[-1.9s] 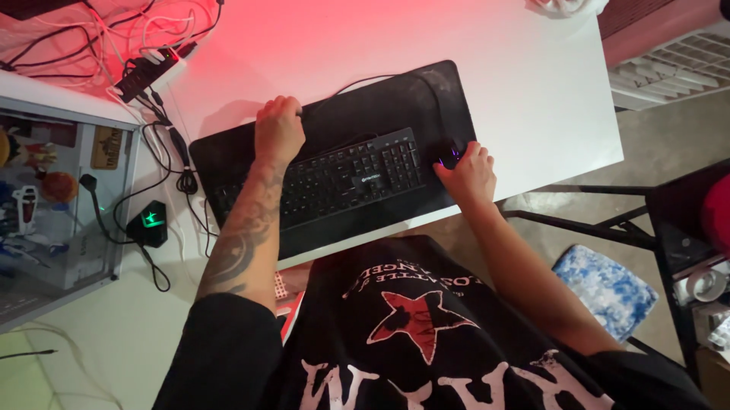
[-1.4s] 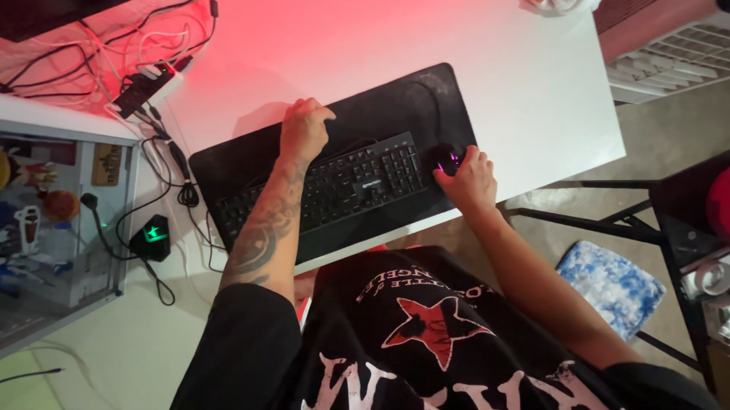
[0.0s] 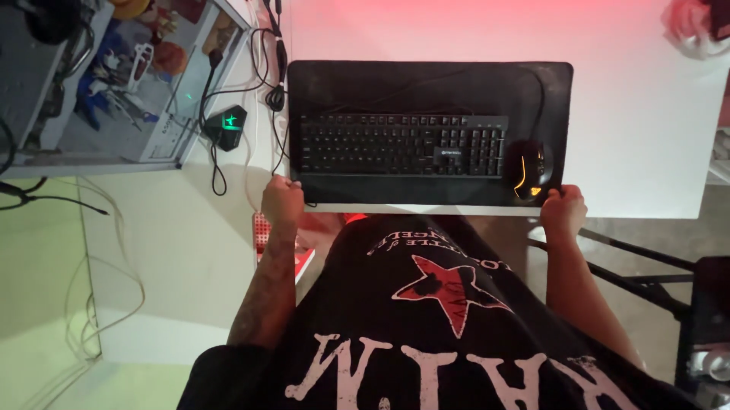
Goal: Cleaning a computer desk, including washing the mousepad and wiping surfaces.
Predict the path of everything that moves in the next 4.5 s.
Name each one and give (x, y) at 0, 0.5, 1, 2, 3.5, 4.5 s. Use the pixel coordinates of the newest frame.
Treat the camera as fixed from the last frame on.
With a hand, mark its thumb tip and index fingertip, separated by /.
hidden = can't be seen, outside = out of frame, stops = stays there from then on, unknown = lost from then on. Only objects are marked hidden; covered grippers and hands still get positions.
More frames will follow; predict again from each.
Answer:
left hand: (296, 181)/(289, 185) (294, 182)/(288, 184) (295, 195)/(288, 198) (294, 191)/(286, 194) (202, 131)/(199, 123) (222, 125)/(199, 111)
right hand: (553, 189)/(555, 191) (555, 192)/(559, 195) (553, 196)/(560, 198) (554, 195)/(559, 201) (243, 153)/(243, 133) (168, 127)/(157, 110)

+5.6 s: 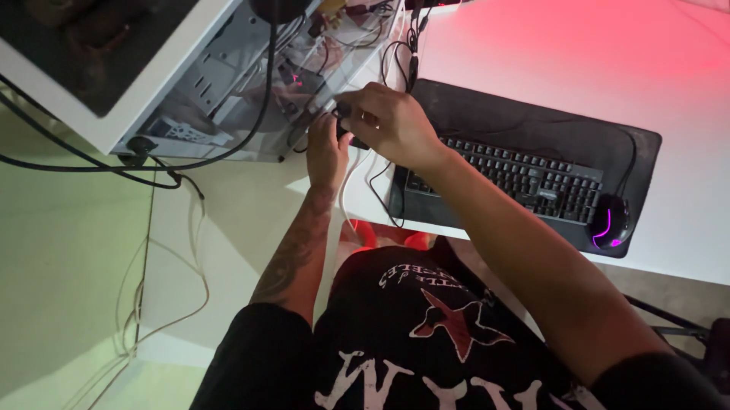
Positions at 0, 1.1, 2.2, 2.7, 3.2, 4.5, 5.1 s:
thin white cable: (343, 199) (378, 157) (384, 163) (359, 196) (339, 200) (352, 256) (369, 197)
left hand: (350, 135)/(335, 115) (395, 178)/(390, 172) (385, 195)/(387, 178) (378, 246)/(379, 241) (380, 253)/(368, 247) (338, 245)/(341, 240) (336, 241)/(332, 240)
right hand: (355, 123)/(340, 95) (416, 216)/(412, 209) (418, 226)/(407, 216) (480, 268)/(477, 259) (495, 326)/(492, 312) (447, 266)/(450, 262) (418, 158)/(415, 154)

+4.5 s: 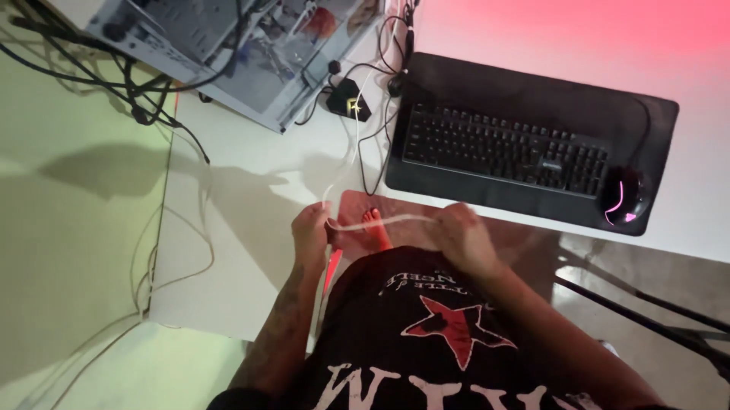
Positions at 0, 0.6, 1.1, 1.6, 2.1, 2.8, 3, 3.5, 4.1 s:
thin white cable: (342, 221) (356, 158) (337, 143) (378, 168) (346, 160) (353, 159) (352, 167) (348, 152) hidden
left hand: (327, 208)/(331, 205) (326, 205)/(323, 206) (325, 212)/(322, 210) (318, 198)/(317, 190) (341, 193)/(332, 174) (343, 198)/(346, 190) (340, 196)/(340, 195) (354, 187)/(348, 189) (489, 214)/(496, 193)
right hand: (432, 225)/(436, 222) (395, 108)/(392, 104) (366, 108)/(356, 103) (392, 214)/(405, 213) (388, 239)/(398, 240) (370, 124)/(361, 98) (374, 124)/(371, 101) (372, 138)/(367, 121) (549, 258)/(587, 224)

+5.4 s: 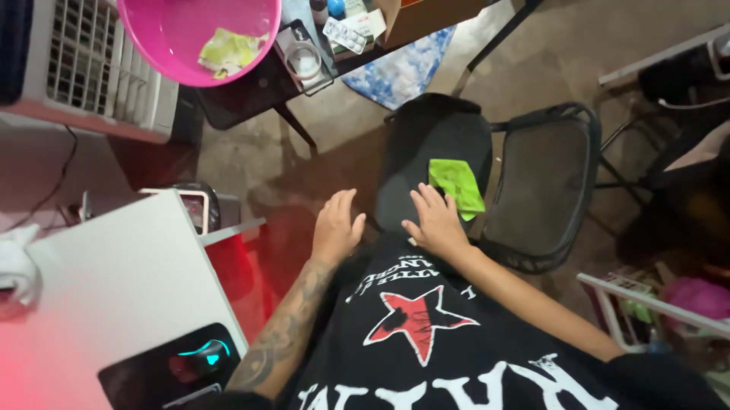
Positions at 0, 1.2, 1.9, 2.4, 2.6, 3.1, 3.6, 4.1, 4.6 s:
brown paper gift bag: (428, 17) (428, 17) outside outside (458, 6) (416, 94) (311, 278) outside outside
left hand: (362, 215)/(352, 189) (464, 123)/(462, 92) (403, 7)/outside outside outside (367, 116)/(365, 106) (294, 344)/(286, 348) outside outside
right hand: (405, 224)/(414, 192) (499, 116)/(513, 86) outside outside outside (481, 42)/(473, 33) (313, 233)/(304, 233) outside outside

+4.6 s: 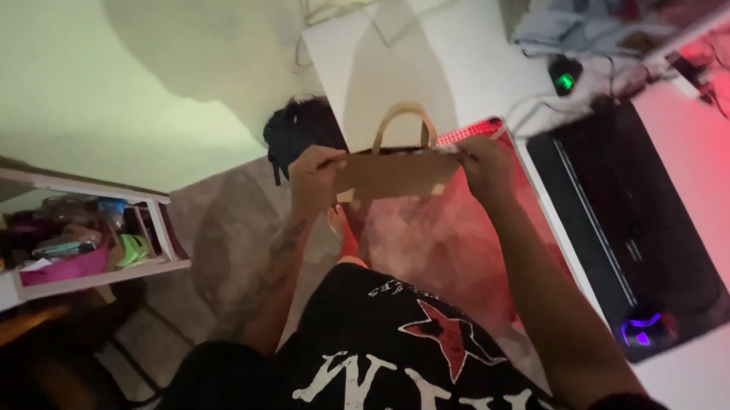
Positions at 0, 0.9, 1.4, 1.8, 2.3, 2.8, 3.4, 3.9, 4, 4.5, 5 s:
brown paper gift bag: (397, 172) outside (347, 6) outside outside outside hidden hidden hidden hidden hidden
left hand: (343, 162)/(341, 153) (296, 6)/outside (318, 48)/(314, 53) (318, 60)/(306, 59) (412, 94)/(412, 82) (440, 240)/(462, 236) outside outside outside outside outside
right hand: (461, 153)/(461, 146) outside (388, 37)/(395, 36) (393, 40)/(402, 22) (444, 110)/(466, 96) (430, 286)/(458, 298) outside outside outside outside outside

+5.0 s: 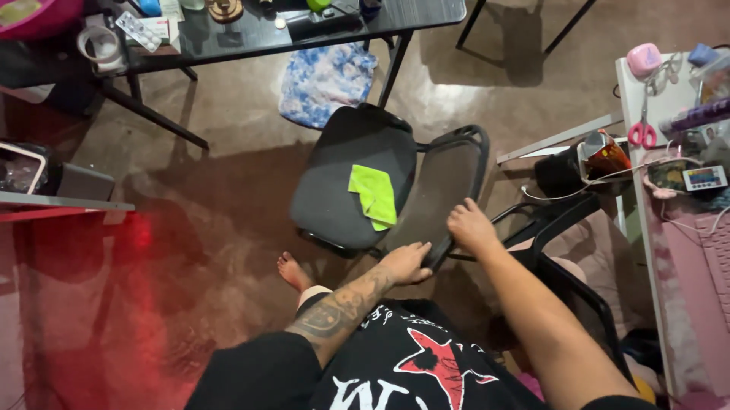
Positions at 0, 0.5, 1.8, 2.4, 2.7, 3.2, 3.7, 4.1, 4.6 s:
black mesh-back chair: (386, 188) (426, 163) stops
yellow and white washcloth: (17, 11) (17, 11) (17, 11) (17, 11) (10, 11) (29, 13) (60, 5) (61, 7) outside
left hand: (427, 273)/(427, 240) (376, 219)/(367, 186) (116, 119)/(97, 92) (51, 50)/(60, 50) outside outside (26, 5)/(16, 1) outside outside
right hand: (456, 228)/(457, 225) (441, 209)/(441, 194) (147, 99)/(150, 85) (55, 11)/(56, 6) outside outside outside outside outside

